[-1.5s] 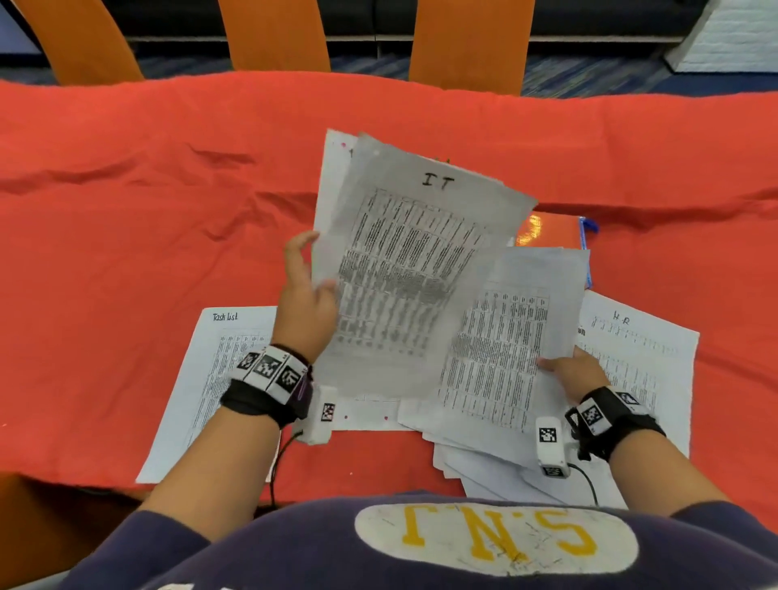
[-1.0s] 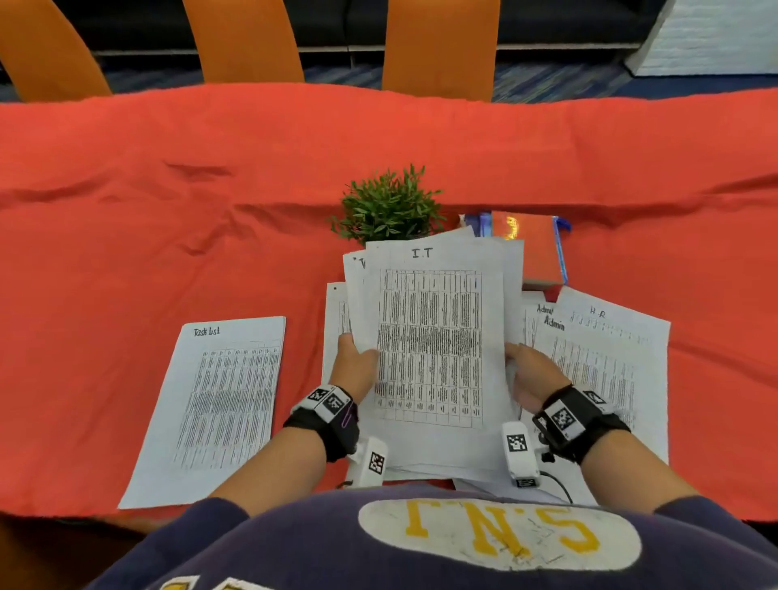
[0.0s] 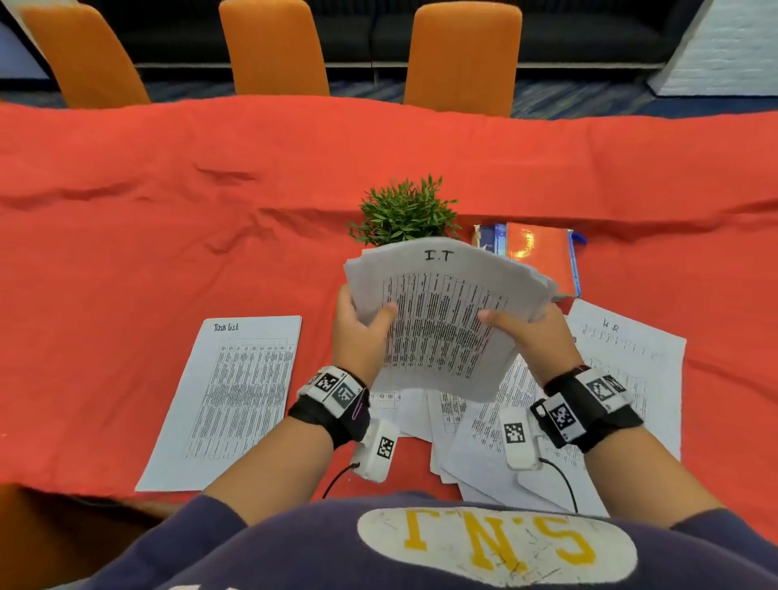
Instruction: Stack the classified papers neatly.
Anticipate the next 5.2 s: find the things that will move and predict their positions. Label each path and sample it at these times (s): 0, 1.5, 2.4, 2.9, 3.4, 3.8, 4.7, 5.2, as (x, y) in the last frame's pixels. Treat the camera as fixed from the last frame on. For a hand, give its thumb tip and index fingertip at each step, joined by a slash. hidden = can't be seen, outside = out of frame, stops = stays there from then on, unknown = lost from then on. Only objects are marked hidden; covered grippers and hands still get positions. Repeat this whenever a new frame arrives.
paper stack headed IT: (440, 319) (448, 320) (441, 339) (437, 338) (439, 337) (444, 303) (415, 323) (386, 300)
left hand: (390, 303)/(376, 284) (368, 331)/(361, 311) (373, 317)/(359, 314) (362, 307)/(359, 317) (370, 335)/(366, 322) (414, 275)/(409, 281) (365, 317)/(357, 299) (326, 321)/(329, 310)
right hand: (480, 315)/(491, 287) (518, 329)/(524, 309) (511, 343)/(509, 327) (507, 344)/(508, 329) (505, 346)/(510, 329) (468, 300)/(462, 278) (439, 341)/(444, 327) (400, 338)/(408, 327)

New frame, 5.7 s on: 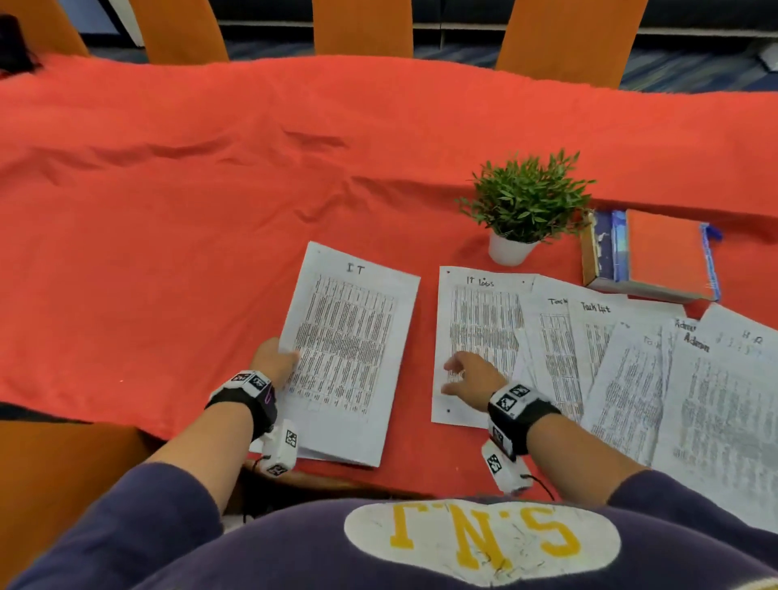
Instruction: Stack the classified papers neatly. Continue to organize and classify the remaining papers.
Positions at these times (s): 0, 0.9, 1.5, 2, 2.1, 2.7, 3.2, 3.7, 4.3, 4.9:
paper stack headed IT: (344, 347) (337, 367) (331, 363) stops
sheet headed IT Logs: (480, 341) (470, 342) (462, 298) (629, 343) (668, 363) (741, 397) (701, 380) (690, 387) (754, 343) hidden
sheets with bold Task List heading: (583, 341) (583, 341) (583, 341) (583, 341) (583, 341) (642, 331) (608, 346) (619, 340) (673, 356) (709, 404)
left hand: (294, 358)/(296, 350) (316, 347)/(288, 334) (445, 277)/(448, 277) (563, 360)/(557, 352) (576, 377)/(569, 369) (604, 365)/(604, 367) (565, 370)/(562, 378) (561, 337)/(571, 330) (593, 327)/(590, 313) (618, 365)/(618, 354)
right hand: (441, 387)/(446, 370) (421, 378)/(436, 395) (515, 355)/(520, 336) (693, 363)/(686, 355) (738, 390)/(732, 380) outside (747, 411)/(749, 405) (737, 418)/(747, 422) (740, 390)/(718, 368) (749, 413)/(749, 401)

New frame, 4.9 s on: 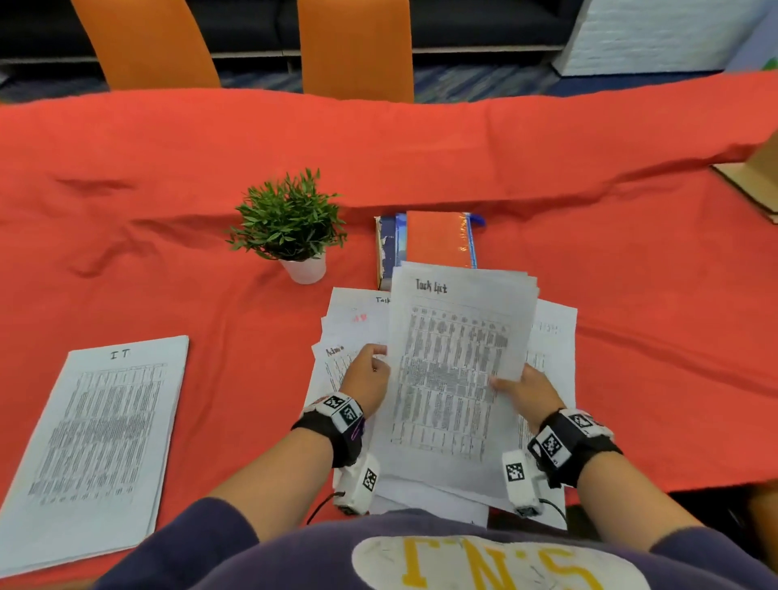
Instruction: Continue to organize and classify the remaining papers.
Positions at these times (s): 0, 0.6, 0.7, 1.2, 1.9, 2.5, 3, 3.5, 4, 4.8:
sheets with bold Task List heading: (452, 380) (528, 400) (526, 397) (517, 380) (523, 399) (510, 401) (513, 390) (517, 366) hidden hidden
sheets with faint Task List heading: hidden (420, 401) (411, 387) (350, 341) (395, 399) (397, 396) (353, 344) (417, 315) (490, 374) (588, 428)
left hand: (380, 362)/(385, 351) (399, 379)/(396, 384) (379, 367)/(376, 369) (298, 341)/(300, 341) (348, 388)/(344, 375) (353, 379)/(357, 367) (303, 336)/(303, 303) (366, 298)/(366, 298) (437, 355)/(421, 346) (436, 394)/(437, 390)
right hand: (487, 378)/(489, 366) (569, 421)/(571, 408) (566, 418)/(568, 403) (556, 387)/(555, 375) (568, 409)/(568, 401) (554, 410)/(555, 397) (557, 399)/(559, 387) (548, 365)/(544, 350) (533, 370)/(525, 361) (627, 462)/(633, 443)

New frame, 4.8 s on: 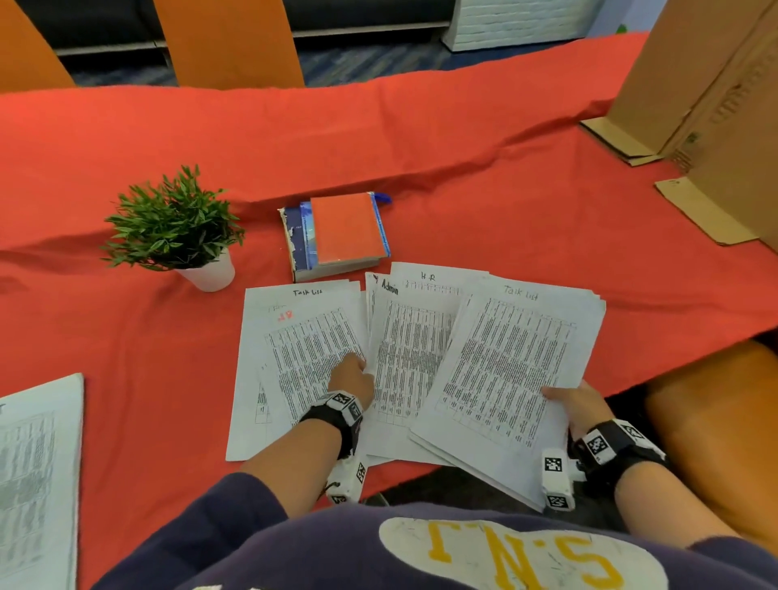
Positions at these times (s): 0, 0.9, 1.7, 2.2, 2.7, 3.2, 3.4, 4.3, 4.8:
sheets with faint Task List heading: (504, 371) (513, 374) (517, 341) (467, 264) hidden hidden hidden hidden hidden
sheet headed Admin: (411, 359) (416, 357) (378, 298) (371, 297) (370, 334) (463, 344) (472, 349) (432, 338) (430, 335)
bunch of sheets headed Admin: (319, 353) (319, 353) (319, 353) (319, 353) (319, 353) (319, 353) (344, 350) (325, 368) (313, 355)
left hand: (365, 373)/(365, 368) (378, 358)/(373, 354) (329, 293)/(324, 292) (308, 315)/(310, 316) (317, 357)/(311, 334) (344, 380)/(339, 367) (360, 376)/(342, 360) (285, 389)/(274, 389) (267, 363)/(262, 354)
right hand: (539, 393)/(543, 375) (546, 393)/(549, 375) (555, 354)/(559, 348) (451, 321)/(451, 324) (406, 336)/(400, 317) (485, 356)/(489, 353) (497, 363)/(502, 361) (457, 348)/(460, 339) (456, 342)/(462, 336)

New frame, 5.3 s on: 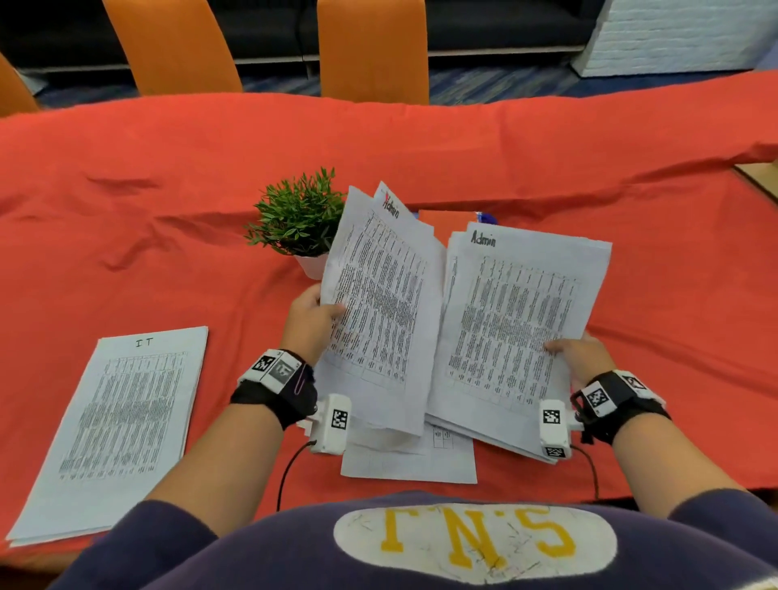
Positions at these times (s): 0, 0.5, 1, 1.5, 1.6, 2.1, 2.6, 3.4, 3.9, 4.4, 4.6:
sheet headed Admin: (511, 335) (533, 328) hidden hidden hidden hidden hidden hidden hidden hidden hidden
bunch of sheets headed Admin: (379, 310) (418, 260) (443, 343) (447, 356) (447, 352) (419, 283) (396, 302) (481, 314) (502, 347) (513, 341) (543, 332)
paper stack headed Task List: (407, 456) (407, 456) (407, 456) (407, 456) (407, 456) (407, 456) (407, 456) (373, 359) (384, 362) (389, 359) (395, 376)
left hand: (340, 307)/(348, 288) (371, 258)/(382, 227) (384, 343)/(388, 331) (394, 360)/(397, 341) (401, 352)/(397, 339) (371, 304)/(355, 275) (352, 304)/(340, 279) (325, 361)/(315, 348) (342, 375)/(329, 369) (344, 369)/(335, 353) (353, 389)/(340, 366)
right hand: (542, 348)/(545, 334) (551, 341)/(556, 329) (509, 346)/(500, 348) (495, 377)/(489, 357) (492, 376)/(489, 355) (463, 317)/(466, 289) (445, 316)/(452, 294) (511, 331)/(518, 326) (535, 360)/(544, 358) (542, 359)/(550, 353) (570, 345)/(581, 342)

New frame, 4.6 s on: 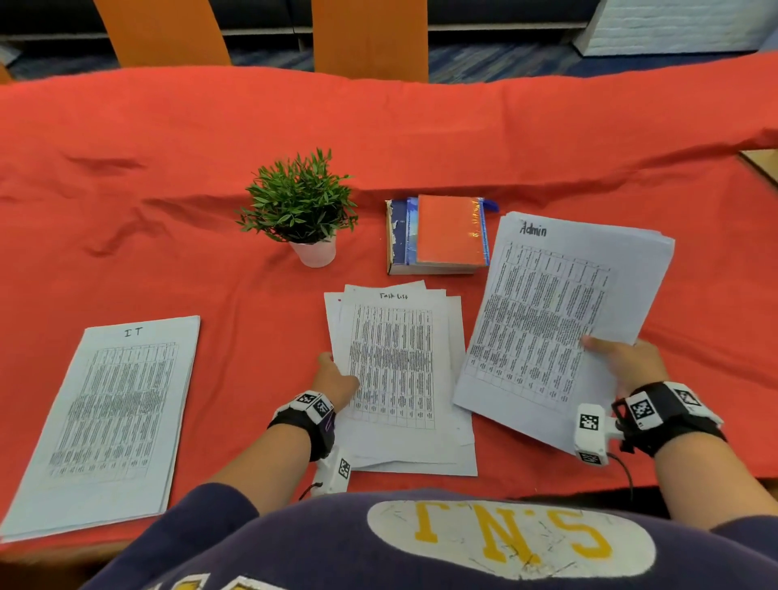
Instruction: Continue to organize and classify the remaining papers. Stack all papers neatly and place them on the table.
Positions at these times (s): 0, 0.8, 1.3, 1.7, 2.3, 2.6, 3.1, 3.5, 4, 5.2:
bunch of sheets headed Admin: (550, 326) (545, 343) (518, 317) hidden hidden hidden hidden hidden hidden hidden
paper stack headed Task List: (394, 367) (393, 361) (389, 311) (419, 335) (401, 335) (402, 329) (359, 252) (411, 296) (402, 345) (399, 337)
left hand: (351, 381)/(338, 357) (344, 356)/(346, 351) (337, 318)/(340, 307) (361, 338)/(358, 331) (348, 335)/(329, 306) (348, 317)/(340, 298) (311, 271)/(298, 257) (292, 301)/(290, 283) (327, 355)/(315, 330) (333, 340)/(316, 327)
right hand: (575, 337)/(584, 334) (579, 355)/(588, 347) (531, 324)/(532, 313) (497, 294)/(472, 303) (434, 339)/(441, 307) (434, 330)/(438, 309) (465, 331)/(466, 317) (487, 315)/(487, 292) (466, 353)/(475, 330) (463, 324)/(474, 303)

